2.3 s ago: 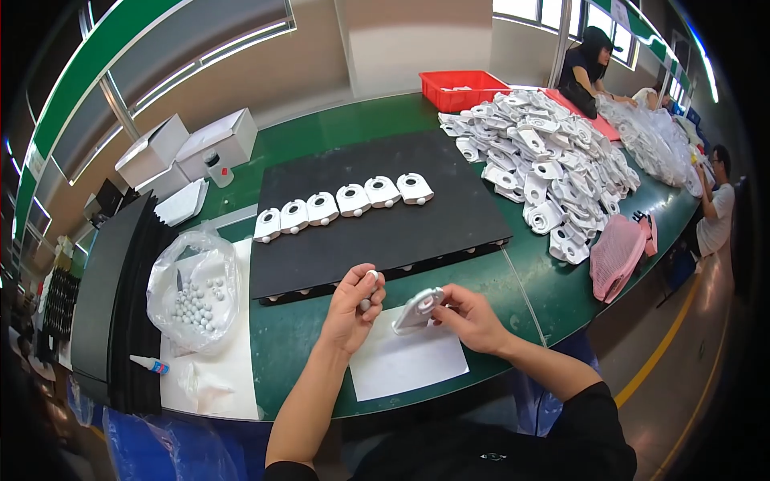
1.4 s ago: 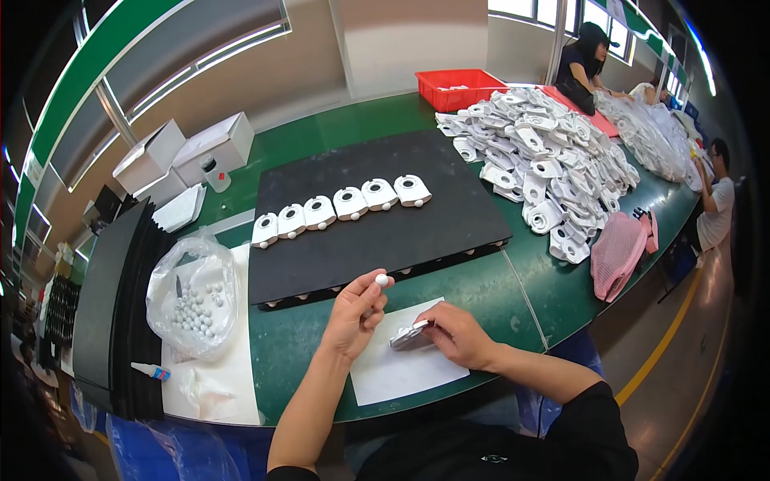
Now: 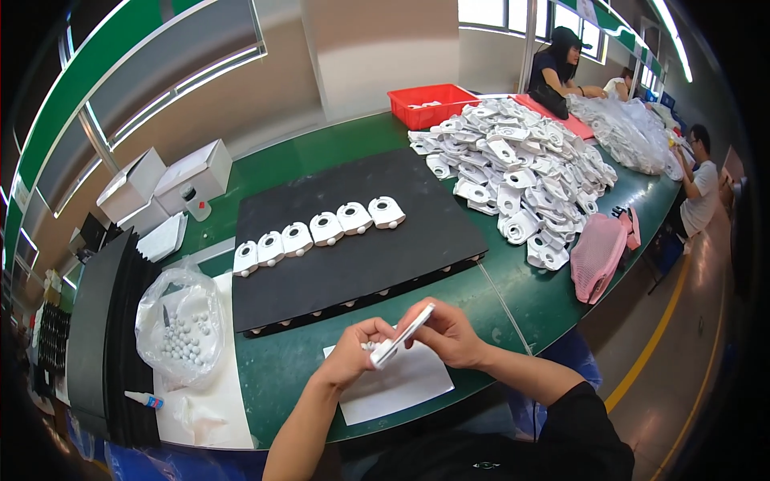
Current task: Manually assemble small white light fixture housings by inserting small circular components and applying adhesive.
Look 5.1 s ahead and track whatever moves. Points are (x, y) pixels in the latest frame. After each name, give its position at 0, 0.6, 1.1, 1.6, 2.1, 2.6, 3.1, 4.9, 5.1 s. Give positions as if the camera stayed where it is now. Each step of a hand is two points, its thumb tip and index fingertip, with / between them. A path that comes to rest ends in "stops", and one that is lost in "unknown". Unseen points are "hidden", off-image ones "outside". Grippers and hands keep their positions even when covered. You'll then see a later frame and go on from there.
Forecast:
white plastic fixture housing: (404, 334) (416, 201) (410, 207) stops
white plastic fixture housing: hidden hidden hidden (515, 183) (400, 336) (396, 347) (428, 304) (427, 312) (427, 312)
handful of small white balls: (368, 346) (351, 330) (348, 330) (345, 327) (346, 332) (347, 332) (355, 330) (367, 337) (366, 337)
small white ball: (377, 362) (424, 215) stops
small white ball: hidden hidden (352, 307) (349, 303) (354, 296) (354, 297) (383, 317) (399, 330) (398, 330)
left hand: (395, 353)/(393, 339) (351, 306)/(359, 300) (342, 298)/(358, 302) (340, 299)/(355, 293) (349, 300)/(357, 292) (349, 300)/(357, 287) (386, 323)/(380, 314) (396, 331)/(395, 334) (396, 332)/(395, 334)
right hand: (413, 329)/(407, 323) (423, 195)/(426, 190) (514, 182)/(508, 172) (514, 187)/(514, 185) (416, 339)/(412, 333) (413, 346)/(408, 338) (431, 311)/(422, 302) stops

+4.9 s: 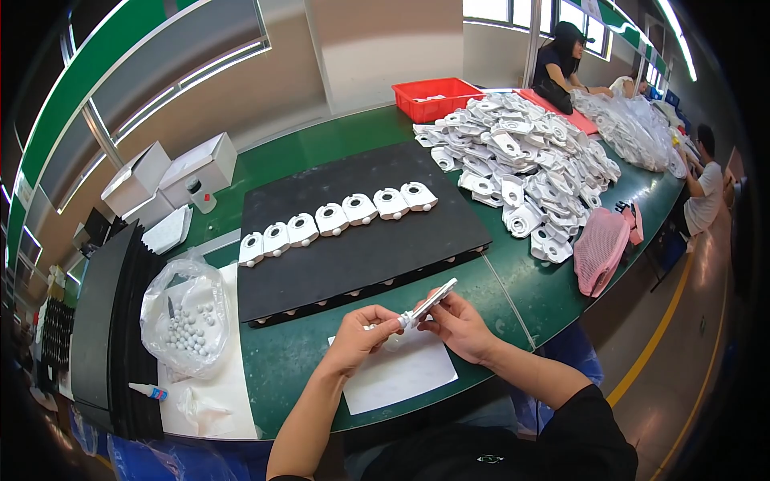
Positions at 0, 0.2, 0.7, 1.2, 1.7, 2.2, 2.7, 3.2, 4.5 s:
white plastic fixture housing: (431, 302) (431, 302) (431, 301) (431, 302) (418, 318) (444, 184) (440, 186) hidden (435, 185)
handful of small white balls: (371, 327) (370, 327) (368, 326) (370, 327) (370, 335) (357, 323) (358, 327) (354, 326) (351, 325)
small white ball: (403, 320) (402, 320) (402, 319) (403, 320) (396, 351) hidden hidden hidden hidden
left hand: (400, 321)/(399, 324) (400, 322)/(399, 324) (400, 320)/(398, 323) (400, 322)/(397, 324) (401, 352)/(390, 342) (357, 294)/(369, 296) (366, 313)/(370, 292) (362, 312)/(364, 291) (358, 293)/(364, 288)
right hand: (435, 306)/(428, 298) (436, 306)/(428, 298) (436, 304)/(428, 296) (435, 304)/(429, 298) (420, 319)/(412, 314) (450, 177)/(453, 169) (401, 206)/(404, 183) (405, 186)/(410, 168) (415, 333)/(413, 327)

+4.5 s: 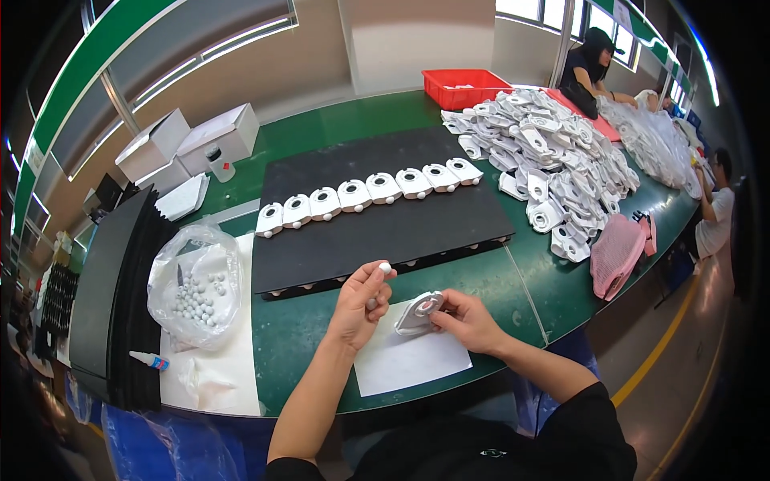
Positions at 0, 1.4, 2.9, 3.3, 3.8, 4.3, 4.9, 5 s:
white plastic fixture housing: (419, 313) (452, 282) (267, 257) stops
white plastic fixture housing: hidden hidden hidden hidden (571, 243) (429, 308) (419, 318) (417, 323)
handful of small white balls: (371, 304) (386, 303) hidden (377, 302) hidden hidden hidden hidden
small white ball: (385, 268) (416, 296) (266, 276) stops
small white ball: hidden hidden hidden hidden (393, 284) (388, 270) stops
left hand: (380, 272)/(386, 267) (418, 307)/(415, 291) (388, 291)/(390, 278) (376, 273)/(388, 280) (384, 275)/(394, 279) (383, 276)/(385, 266) stops
right hand: (433, 317)/(431, 312) (456, 288)/(447, 278) (285, 248)/(289, 247) (529, 235)/(527, 219) (567, 256)/(566, 252) (445, 313)/(440, 307) (435, 321)/(433, 314) (434, 326)/(431, 316)

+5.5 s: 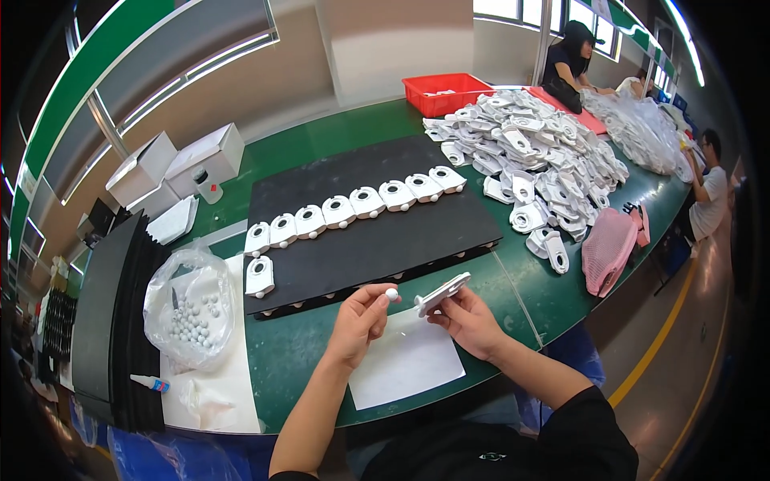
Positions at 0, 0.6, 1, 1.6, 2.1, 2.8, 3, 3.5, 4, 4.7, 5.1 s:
white plastic fixture housing: (443, 293) (443, 294) (402, 276) (291, 266) stops
white plastic fixture housing: (557, 254) (557, 254) (557, 254) (557, 254) (557, 254) (540, 259) (501, 299) (406, 325) (405, 331) (432, 297) (444, 285)
small white ball: (392, 293) (409, 310) (352, 299) (296, 286) stops
small white ball: hidden hidden hidden hidden (367, 297) (377, 292) (371, 287) (362, 282) (364, 283) (382, 289) (406, 302)
left hand: (389, 299)/(394, 289) (407, 316)/(403, 308) (386, 299)/(382, 306) (366, 300)/(376, 285) (360, 285)/(371, 289) (372, 290)/(375, 286) (368, 288)/(372, 287) (358, 284)/(365, 283) (358, 284)/(365, 284) (381, 296)/(383, 279) (409, 313)/(408, 298)
right hand: (443, 302)/(436, 291) (446, 300)/(440, 288) (412, 281)/(404, 271) (304, 258)/(308, 246) (466, 252)/(461, 236) (544, 268)/(553, 263) (510, 283)/(502, 283) (421, 332)/(415, 313) (418, 335)/(411, 321) (437, 302)/(435, 285) (447, 292)/(446, 274)

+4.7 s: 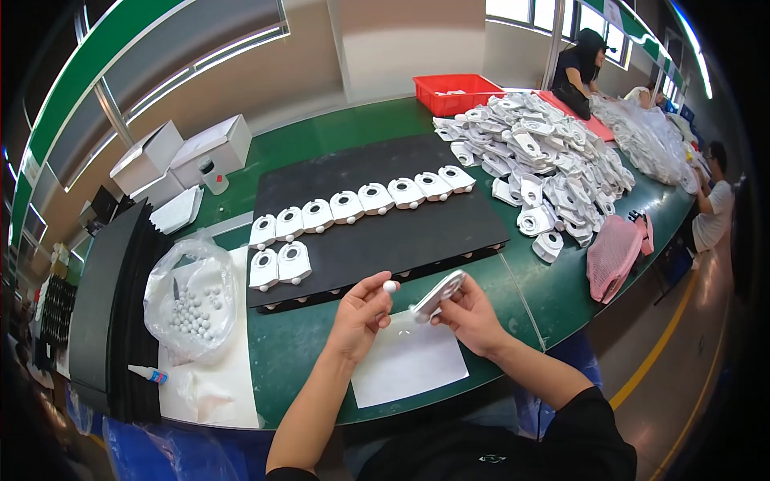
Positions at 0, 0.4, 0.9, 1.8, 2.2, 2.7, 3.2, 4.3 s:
white plastic fixture housing: (439, 296) (451, 285) (449, 288) (331, 252) stops
white plastic fixture housing: (547, 247) (547, 247) (547, 247) (547, 247) (547, 247) (541, 281) (542, 270) (539, 269)
small white ball: (390, 286) (412, 301) (417, 307) (339, 274) (328, 272) stops
left hand: (387, 293)/(389, 277) (414, 312)/(413, 297) (418, 316)/(418, 302) (300, 275)/(306, 262) (291, 277)/(298, 265) (296, 276)/(301, 267) (264, 274)/(263, 264) (182, 277)/(188, 282)
right hand: (442, 302)/(442, 284) (453, 292)/(453, 273) (452, 294)/(454, 276) (336, 249)/(340, 232) (370, 248)/(367, 223) (530, 296)/(542, 294) (555, 278)/(558, 270) (550, 282)/(556, 262)

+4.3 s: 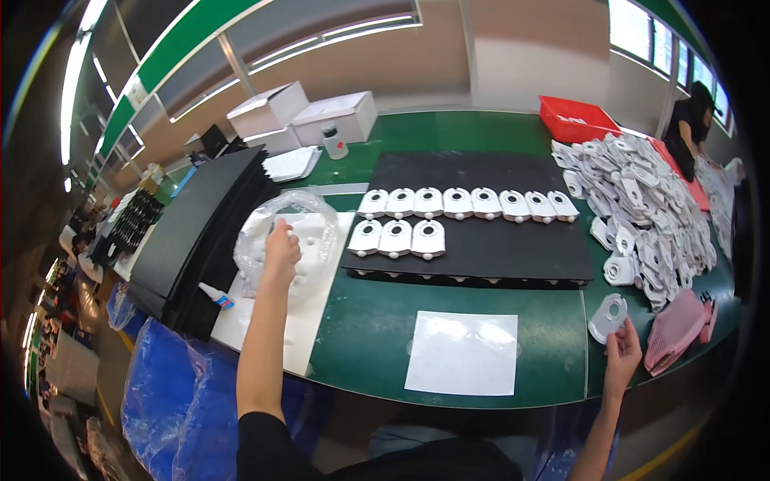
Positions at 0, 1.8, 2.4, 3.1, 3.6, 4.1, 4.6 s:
white plastic fixture housing: (608, 317) (526, 304) (525, 303) (511, 294) (461, 244) stops
white plastic fixture housing: hidden (618, 268) (618, 268) (618, 268) (618, 268) (614, 264) (607, 279)
handful of small white balls: hidden (458, 300) (463, 307) (458, 307) (451, 309) (445, 308) (444, 311)
small white ball: hidden (479, 297) (489, 309) (487, 318) (459, 266) stops
left hand: (280, 222)/(285, 229) (480, 298)/(481, 290) (489, 319)/(492, 304) (491, 327)/(482, 304) (465, 276)/(474, 289) (461, 279)/(471, 280) (454, 273)/(463, 287)
right hand: (613, 334)/(624, 316) (522, 313)/(520, 302) (522, 311)/(519, 299) (512, 309)/(507, 293) (468, 243)/(473, 229) (609, 263)/(602, 244) (614, 293)/(612, 283)

